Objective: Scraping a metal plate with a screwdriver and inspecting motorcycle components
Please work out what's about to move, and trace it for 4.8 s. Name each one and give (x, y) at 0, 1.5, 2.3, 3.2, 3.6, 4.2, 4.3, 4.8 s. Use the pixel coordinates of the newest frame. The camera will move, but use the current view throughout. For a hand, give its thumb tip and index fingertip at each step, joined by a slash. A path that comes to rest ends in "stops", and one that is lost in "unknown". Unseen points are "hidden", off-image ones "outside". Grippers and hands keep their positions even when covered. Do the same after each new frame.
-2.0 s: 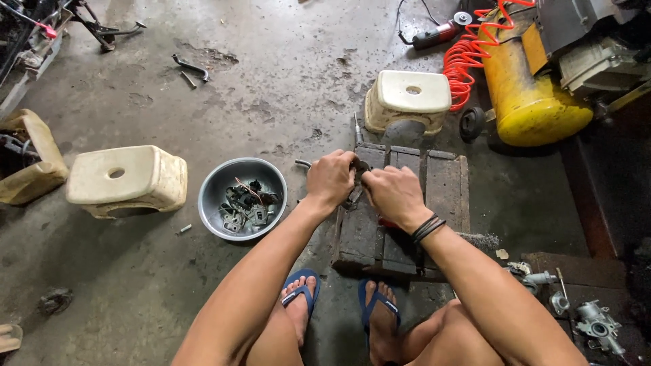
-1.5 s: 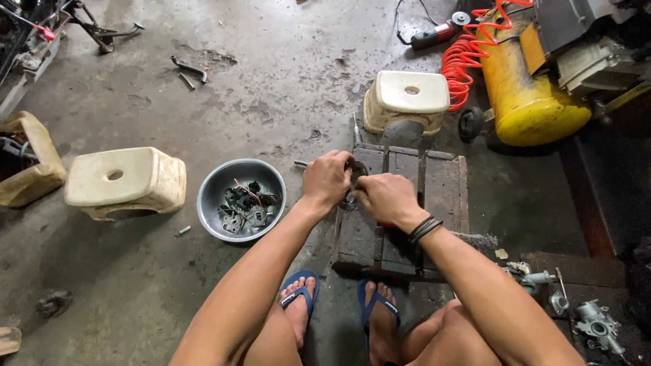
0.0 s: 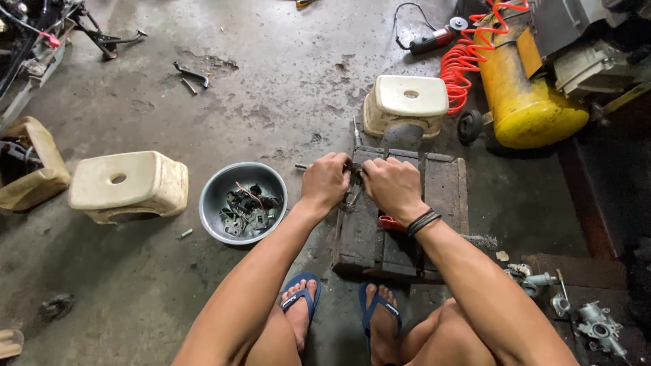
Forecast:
round metal stator plate: (354, 186) (357, 183) (356, 183) (358, 182) (360, 180) (364, 178) stops
right hand: (369, 181)/(372, 179) (370, 184)/(375, 182) (377, 185)/(380, 187) (368, 191)/(368, 189) (367, 199)/(370, 198) (373, 193)/(376, 192) (371, 195)/(374, 196) (369, 195)/(372, 196)

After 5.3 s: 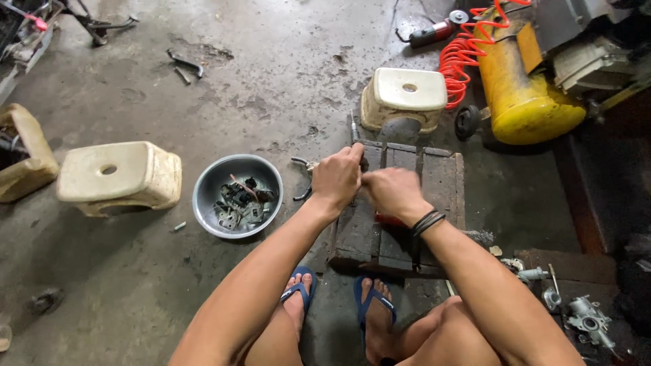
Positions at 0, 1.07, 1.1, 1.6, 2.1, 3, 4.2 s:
small dark screwdriver: hidden hidden hidden (375, 169) (415, 153) (417, 151) (418, 157)
left hand: (354, 169)/(356, 160) (352, 170)/(354, 162) (352, 170)/(355, 161) (351, 169)/(353, 159) (350, 168)/(353, 151) (352, 191)/(351, 203) (321, 169)/(337, 164)
right hand: (363, 192)/(366, 191) (364, 192)/(367, 191) (368, 186)/(372, 186) (374, 178)/(377, 177) (413, 156)/(413, 149) (393, 158)/(394, 158) (394, 156)/(383, 166)

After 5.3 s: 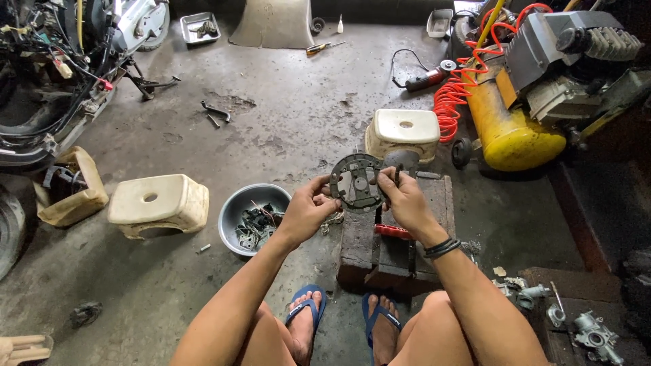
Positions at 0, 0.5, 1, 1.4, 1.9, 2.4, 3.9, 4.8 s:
round metal stator plate: (359, 183) (361, 186) (358, 189) (325, 202) (358, 183) (365, 190) stops
small dark screwdriver: (397, 177) (398, 179) (390, 181) (417, 189) (442, 199) (444, 195) (401, 191) (413, 194)
left hand: (339, 203)/(338, 180) (340, 205)/(340, 177) (338, 205)/(340, 180) (316, 203)/(315, 194) (347, 186)/(344, 179) (335, 194)/(330, 192) (164, 303)/(166, 285) (166, 298)/(164, 284)
right hand: (379, 176)/(374, 183) (382, 179)/(378, 187) (379, 183)/(376, 191) (413, 197)/(415, 190) (442, 207)/(444, 202) (445, 209)/(448, 201) (403, 196)/(407, 190) (411, 199)/(412, 190)

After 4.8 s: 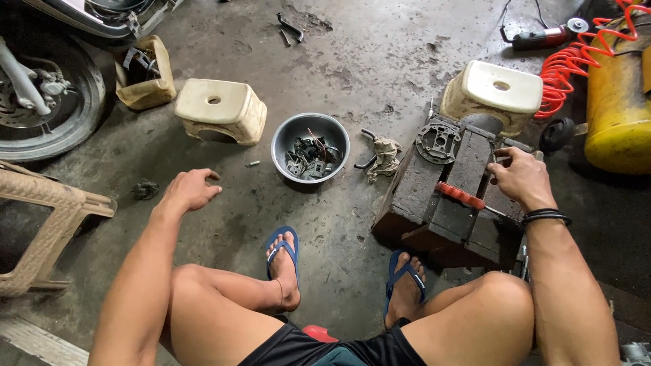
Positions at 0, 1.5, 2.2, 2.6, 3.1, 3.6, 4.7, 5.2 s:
small dark screwdriver: (494, 159) (474, 150) (479, 151) (479, 157) stops
ignition coil with wires: (322, 148) (322, 150) (332, 129) (340, 127) (372, 155) (384, 149) (377, 150) (377, 153)
left hand: (219, 191)/(219, 179) (328, 153)/(326, 155) (322, 114)/(322, 112) (326, 110)/(327, 108) (352, 133)/(353, 127) (363, 169)/(360, 146) (380, 158)/(379, 137) (379, 154)/(380, 137)
right hand: (490, 164)/(493, 156) (474, 157)/(481, 161) (481, 147)/(495, 146) (417, 142)/(422, 130) (379, 167)/(383, 150) (402, 155)/(396, 136) (391, 159)/(387, 148) (393, 157)/(388, 150)

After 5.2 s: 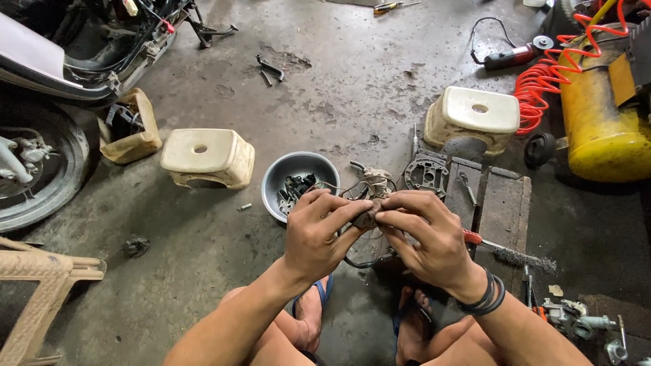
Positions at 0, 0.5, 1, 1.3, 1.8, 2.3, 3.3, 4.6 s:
ignition coil with wires: (367, 215) (378, 215) (375, 221) (374, 218) (376, 223) (375, 227) stops
left hand: (370, 217)/(369, 202) (367, 226)/(371, 216) (361, 237)/(371, 205) (373, 237)/(373, 203) (378, 236)/(374, 209) (374, 235)/(373, 211) (379, 241)/(375, 210) (376, 244)/(373, 213)
right hand: (384, 222)/(378, 218) (386, 234)/(388, 190) (381, 233)/(384, 198) (375, 231)/(378, 199) (388, 215)/(384, 203) (392, 223)/(385, 207) (403, 218)/(387, 209) (394, 215)/(384, 211)

